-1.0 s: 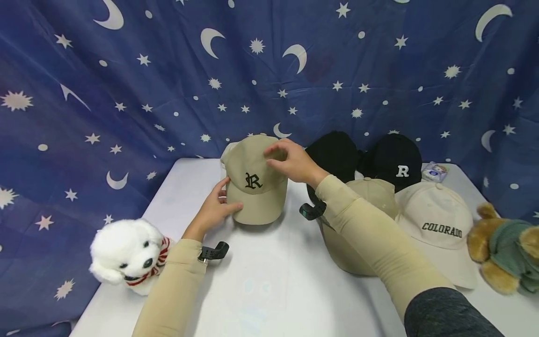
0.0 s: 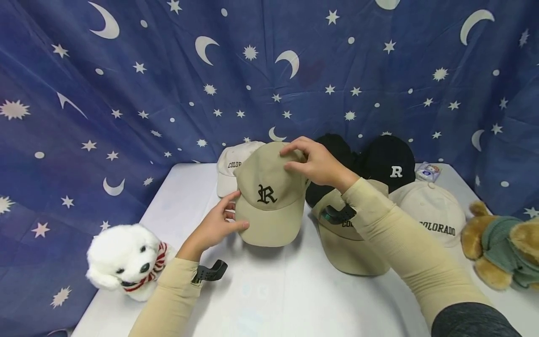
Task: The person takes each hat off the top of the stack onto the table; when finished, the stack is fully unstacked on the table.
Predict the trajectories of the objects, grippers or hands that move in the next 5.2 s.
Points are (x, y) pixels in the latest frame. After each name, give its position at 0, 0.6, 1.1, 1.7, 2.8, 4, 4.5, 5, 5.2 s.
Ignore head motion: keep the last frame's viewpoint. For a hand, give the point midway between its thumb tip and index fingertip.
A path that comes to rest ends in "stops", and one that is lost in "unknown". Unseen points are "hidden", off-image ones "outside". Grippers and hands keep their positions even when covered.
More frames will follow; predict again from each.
khaki cap with black gothic R: (269, 195) (276, 206) (278, 217) (280, 226) (280, 234) (285, 234) stops
left hand: (244, 207) (248, 218) (249, 228) (250, 238) (251, 247) (256, 251) stops
right hand: (282, 161) (292, 172) (294, 183) (295, 192) (294, 199) stops

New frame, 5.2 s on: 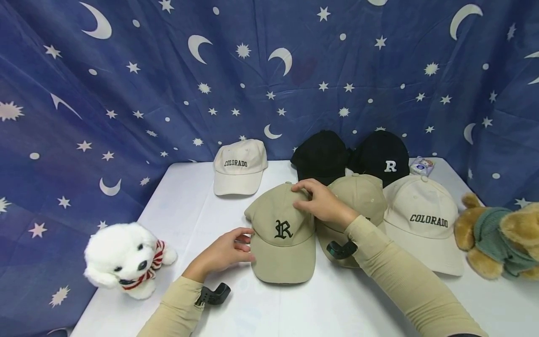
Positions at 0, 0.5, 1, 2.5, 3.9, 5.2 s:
cream COLORADO cap: (239, 168) (239, 168) (239, 168) (240, 166) (265, 167) (272, 166)
left hand: (253, 245) (249, 234) (234, 196) (222, 180) (249, 182) (255, 182)

